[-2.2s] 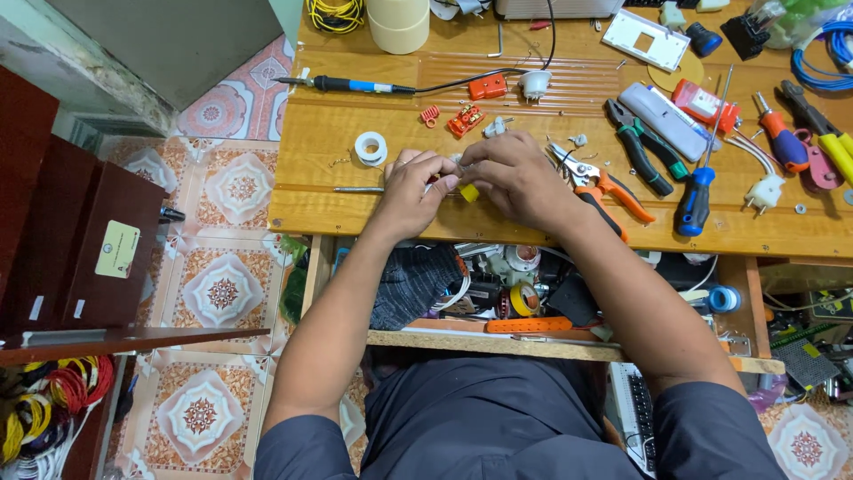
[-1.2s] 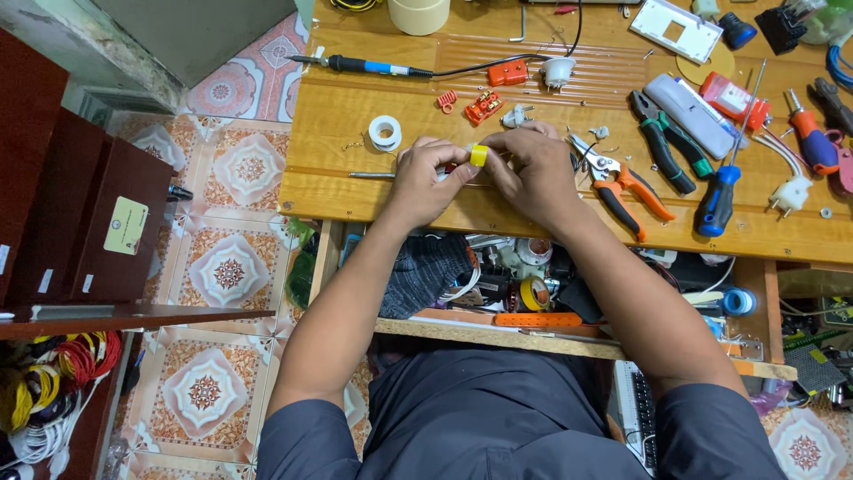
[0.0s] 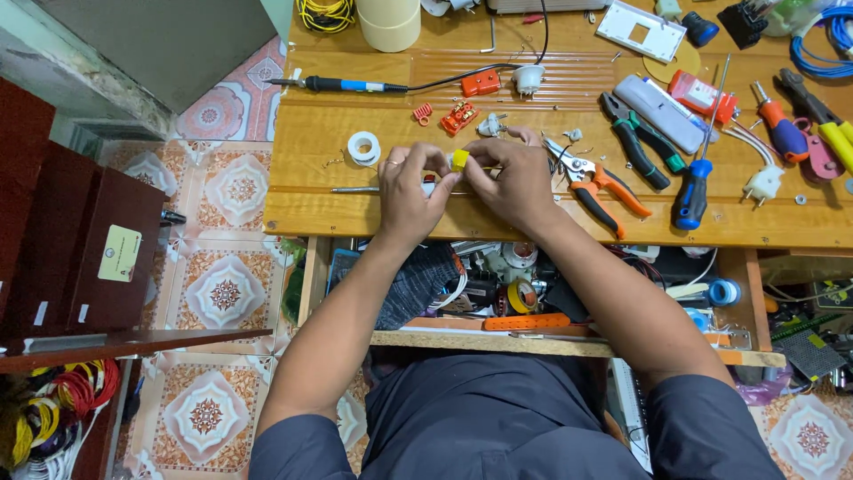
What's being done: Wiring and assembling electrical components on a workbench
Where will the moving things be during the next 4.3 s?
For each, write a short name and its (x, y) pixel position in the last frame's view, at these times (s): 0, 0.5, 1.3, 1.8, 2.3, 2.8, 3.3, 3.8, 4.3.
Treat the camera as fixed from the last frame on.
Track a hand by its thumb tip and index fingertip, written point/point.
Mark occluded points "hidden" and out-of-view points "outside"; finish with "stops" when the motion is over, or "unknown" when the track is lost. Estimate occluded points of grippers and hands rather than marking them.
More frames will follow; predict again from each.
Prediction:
piece of yellow tape: (460, 159) (456, 164) (464, 182) (460, 177) (465, 171) (460, 174) (456, 168) stops
left hand: (457, 176)/(444, 167) (454, 170)/(454, 167) (453, 178)/(455, 176) (452, 189)/(459, 159) (456, 175)/(457, 171) (450, 179)/(452, 169) (457, 171)/(456, 162) (448, 159)/(439, 146) (461, 178)/(460, 165)
right hand: (467, 158)/(465, 151) (464, 163)/(462, 125) (465, 170)/(464, 166) (469, 165)/(466, 155) (473, 165)/(470, 156) (470, 164)/(469, 156) (468, 169)/(465, 154) (471, 169)/(469, 152) (472, 168)/(470, 160)

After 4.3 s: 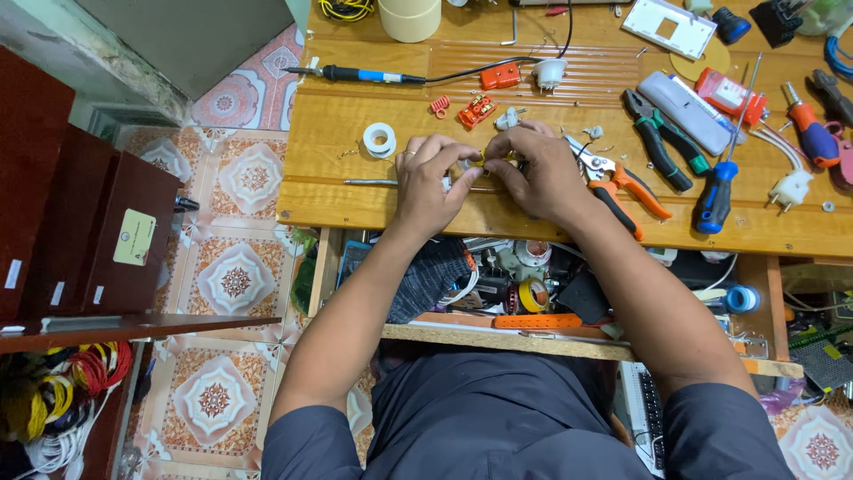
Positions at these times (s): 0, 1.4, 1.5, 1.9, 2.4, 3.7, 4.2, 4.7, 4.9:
piece of yellow tape: (475, 160) (479, 177) (477, 176) (472, 175) (475, 173) (474, 167) (467, 160) stops
left hand: (477, 172)/(477, 159) (473, 169)/(475, 160) (473, 168)/(474, 158) (473, 164)/(470, 147) (471, 167)/(473, 150) (468, 172)/(469, 165) (469, 162)/(463, 159) (474, 163)/(460, 159) (475, 166)/(465, 126)

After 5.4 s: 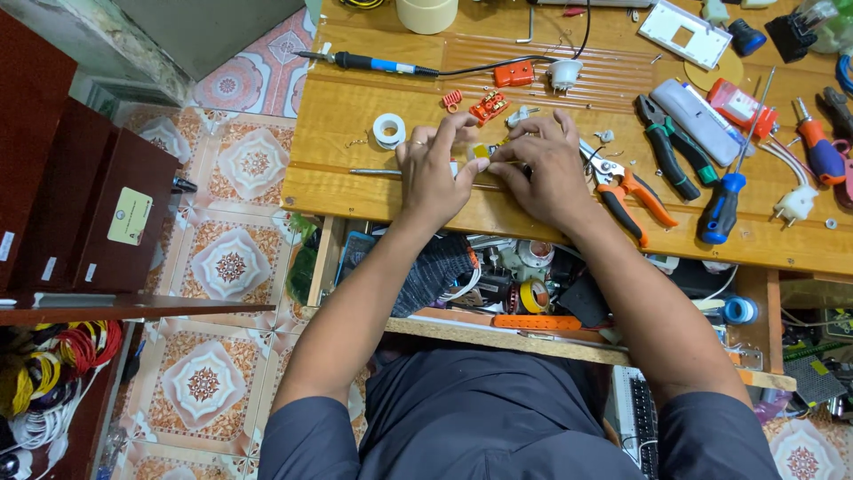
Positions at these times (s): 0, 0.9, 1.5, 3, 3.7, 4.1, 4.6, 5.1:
piece of yellow tape: (480, 152) hidden hidden (489, 159) (489, 170) stops
left hand: (485, 165)/(474, 126) (487, 159)/(479, 157) (490, 162)/(483, 157) (483, 158)/(485, 159) (483, 163)/(485, 161) (475, 166)/(482, 164) (479, 169)/(485, 161) (478, 166)/(488, 153)
right hand: (492, 167)/(496, 159) (495, 160)/(496, 154) (492, 159)/(499, 152) (479, 173)/(495, 166) (490, 176)/(496, 182) (493, 177)/(490, 161) (485, 177)/(490, 166) (487, 172)/(497, 166)

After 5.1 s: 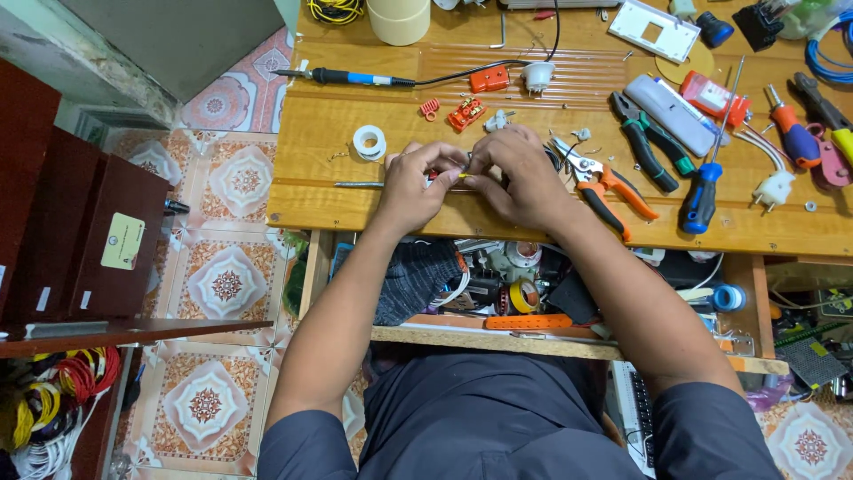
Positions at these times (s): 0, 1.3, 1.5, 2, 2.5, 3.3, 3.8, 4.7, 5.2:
left hand: (457, 173)/(466, 160) (463, 180)/(459, 126) (463, 179)/(458, 129) (460, 182)/(454, 129) (459, 181)/(454, 133) (458, 182)/(451, 143) (461, 183)/(463, 157) (464, 173)/(467, 165) (458, 175)/(463, 171)
right hand: (467, 179)/(476, 172) (470, 171)/(472, 155) (469, 169)/(467, 165) (469, 170)/(469, 169) (465, 173)/(469, 169) (468, 166)/(473, 163) (467, 169)/(486, 165) (470, 160)/(480, 160) (469, 167)/(473, 162)

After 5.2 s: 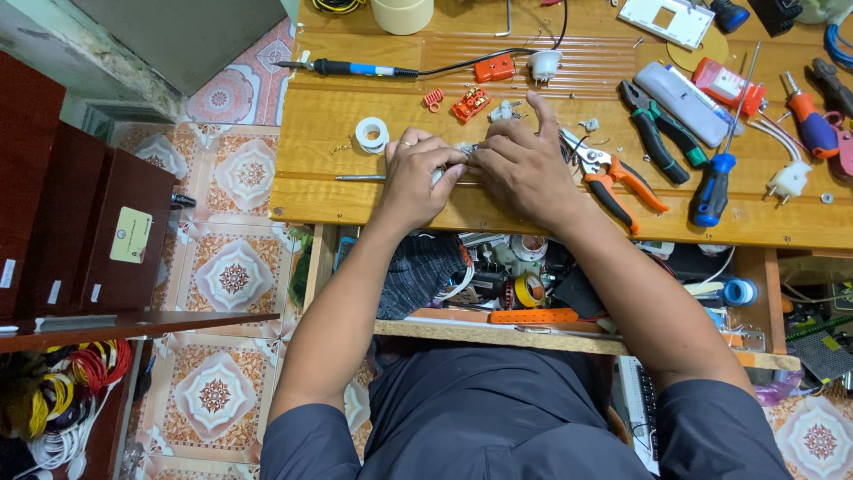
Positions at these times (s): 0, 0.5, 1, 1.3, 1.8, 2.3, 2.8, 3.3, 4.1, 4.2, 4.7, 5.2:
metal probe with white plastic cap: (376, 177) (378, 177) (379, 177) (380, 177) (379, 178) (380, 179) (421, 179) (419, 177) (439, 162) (440, 161) (444, 164) (447, 163)
left hand: (461, 168)/(466, 164) (466, 176)/(471, 169) (465, 173)/(467, 168) (464, 173)/(465, 168) (464, 175)/(467, 170) (468, 174)/(469, 169) (461, 179)/(452, 140) (443, 195)/(431, 156) (452, 180)/(451, 149) (451, 176)/(450, 148) (457, 180)/(454, 151) (461, 179)/(459, 149)
right hand: (472, 161)/(476, 155) (476, 174)/(479, 164) (469, 165)/(473, 161) (473, 160)/(478, 156) (469, 169)/(479, 163) (471, 169)/(478, 164) (473, 171)/(479, 165) (449, 183)/(460, 171) (465, 168)/(464, 163) (465, 169)/(464, 164) (469, 163)/(465, 162) (470, 166)/(472, 160)

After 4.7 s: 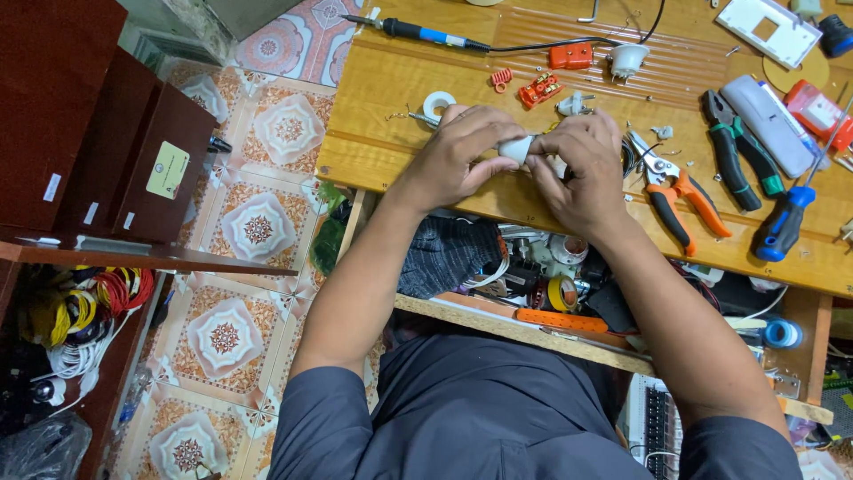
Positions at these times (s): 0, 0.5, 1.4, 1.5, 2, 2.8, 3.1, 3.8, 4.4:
metal probe with white plastic cap: (510, 148) (513, 148) (528, 138) (526, 136) (521, 138) (525, 143) (530, 148) (539, 158) (544, 144)
left hand: (520, 168)/(524, 136) (526, 167)/(530, 135) (529, 152)/(541, 123) (528, 148)/(539, 117) (535, 154)/(538, 120) (540, 157)/(539, 127) (545, 163)/(545, 132) (552, 175)/(548, 146) (560, 166)/(548, 117)
right hand: (533, 152)/(530, 150) (534, 155)/(537, 149) (541, 151)/(541, 148) (540, 147)/(538, 146) (543, 147)/(539, 143) (547, 146)/(545, 144) (545, 154)/(556, 138) (549, 155)/(565, 142) (571, 143)/(568, 125)

